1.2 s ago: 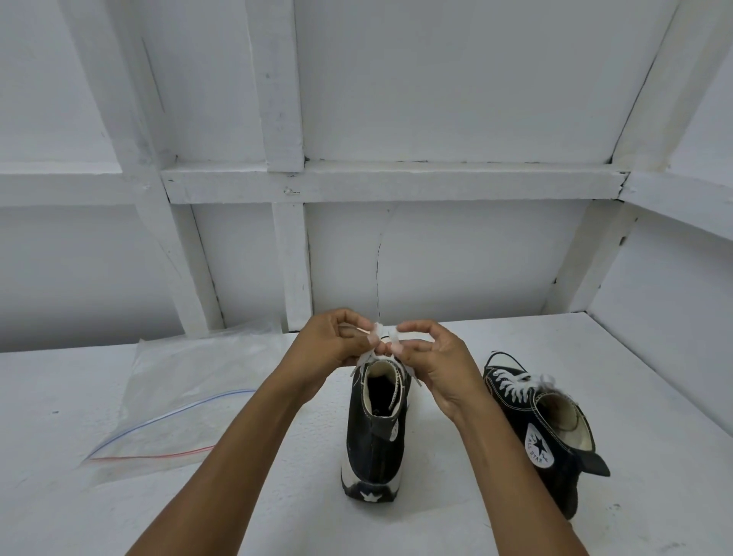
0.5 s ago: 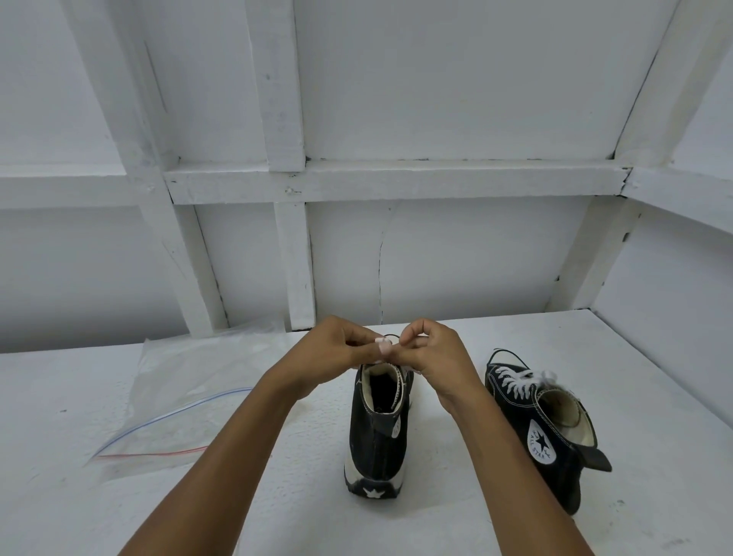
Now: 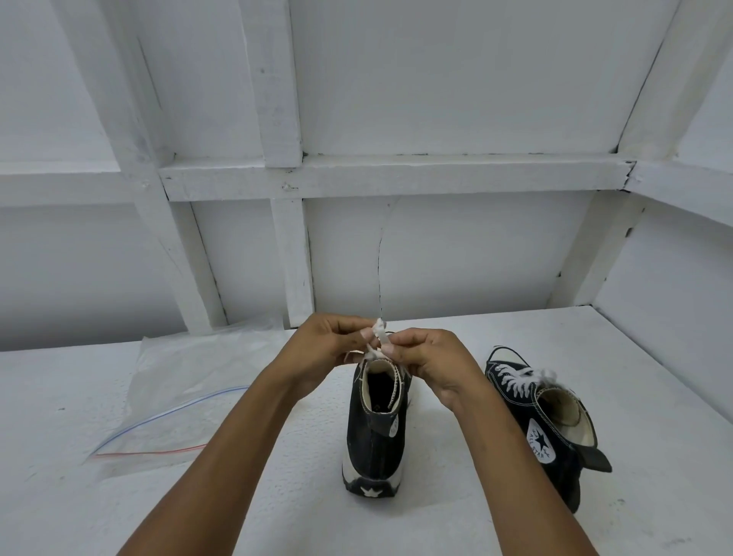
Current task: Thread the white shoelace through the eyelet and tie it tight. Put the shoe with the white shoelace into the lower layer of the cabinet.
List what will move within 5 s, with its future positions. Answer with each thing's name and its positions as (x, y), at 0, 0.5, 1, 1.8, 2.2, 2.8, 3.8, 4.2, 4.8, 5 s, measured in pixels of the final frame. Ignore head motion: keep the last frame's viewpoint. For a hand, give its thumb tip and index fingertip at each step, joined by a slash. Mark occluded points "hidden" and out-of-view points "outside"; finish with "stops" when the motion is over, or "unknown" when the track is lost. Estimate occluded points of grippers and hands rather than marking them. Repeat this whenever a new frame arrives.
black high-top sneaker: (376, 424) (376, 424) (376, 424) (376, 424) (376, 424) (376, 424) (393, 426) (437, 464) (373, 523) outside
black high-top sneaker: (546, 429) (546, 429) (546, 429) (546, 429) (546, 429) (546, 429) (530, 452) (505, 479) (461, 523) (465, 555)
white shoelace: (379, 338) (379, 340) (384, 345) (396, 350) (395, 350) (385, 360) (401, 372) (434, 389) (370, 449) (363, 532)
left hand: (374, 332)/(385, 330) (385, 338)/(387, 341) (380, 341)/(377, 338) (373, 337)/(376, 344) (383, 335)/(373, 341) (371, 364)/(358, 368) (394, 397)/(381, 397) (429, 438)/(424, 429) (401, 529)/(375, 506) outside
right hand: (377, 355)/(378, 344) (381, 349)/(387, 348) (382, 341)/(377, 354) (387, 329)/(397, 352) (388, 341)/(390, 345) (389, 343)/(392, 355) (547, 423)/(571, 405) (505, 427)/(496, 412) (448, 527)/(456, 515) (460, 553)/(450, 550)

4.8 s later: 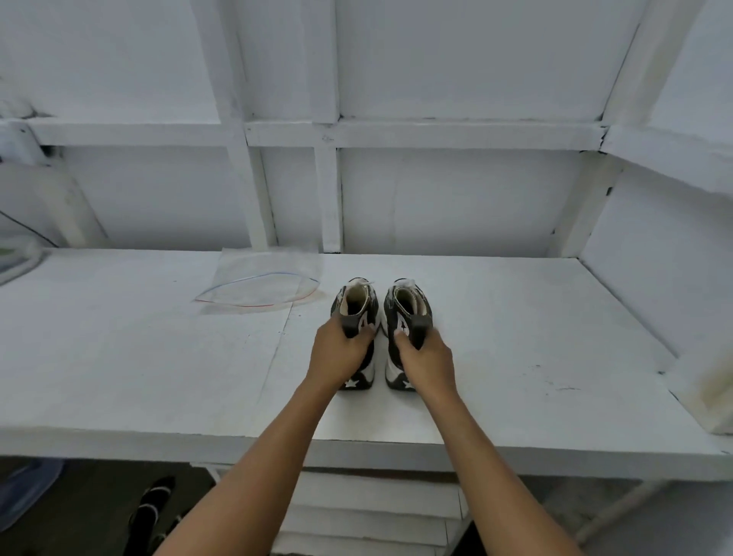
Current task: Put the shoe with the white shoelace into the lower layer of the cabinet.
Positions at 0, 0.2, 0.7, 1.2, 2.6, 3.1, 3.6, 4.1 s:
black high-top sneaker: (356, 331) (350, 345) (324, 423) (285, 493) (344, 543) (347, 495) (352, 462) (350, 473)
black high-top sneaker: (407, 331) (405, 343) (393, 431) (394, 509) (394, 543) (388, 495) (393, 465) (393, 478)
white shoelace: (357, 284) (344, 306) (318, 377) (315, 400) (344, 497) (343, 465) (350, 436) hidden
left hand: (370, 326)/(358, 320) (361, 331)/(361, 354) (343, 414)/(340, 434) (300, 399)/(283, 448) (335, 522)/(338, 541) (338, 492)/(340, 485) (346, 453)/(347, 453) (354, 460)/(350, 467)
right hand: (397, 330)/(405, 328) (399, 335)/(398, 345) (395, 429)/(391, 459) (398, 428)/(405, 476) (402, 517)/(399, 522) (403, 478)/(401, 480) (397, 453)/(397, 454) (391, 458)/(396, 453)

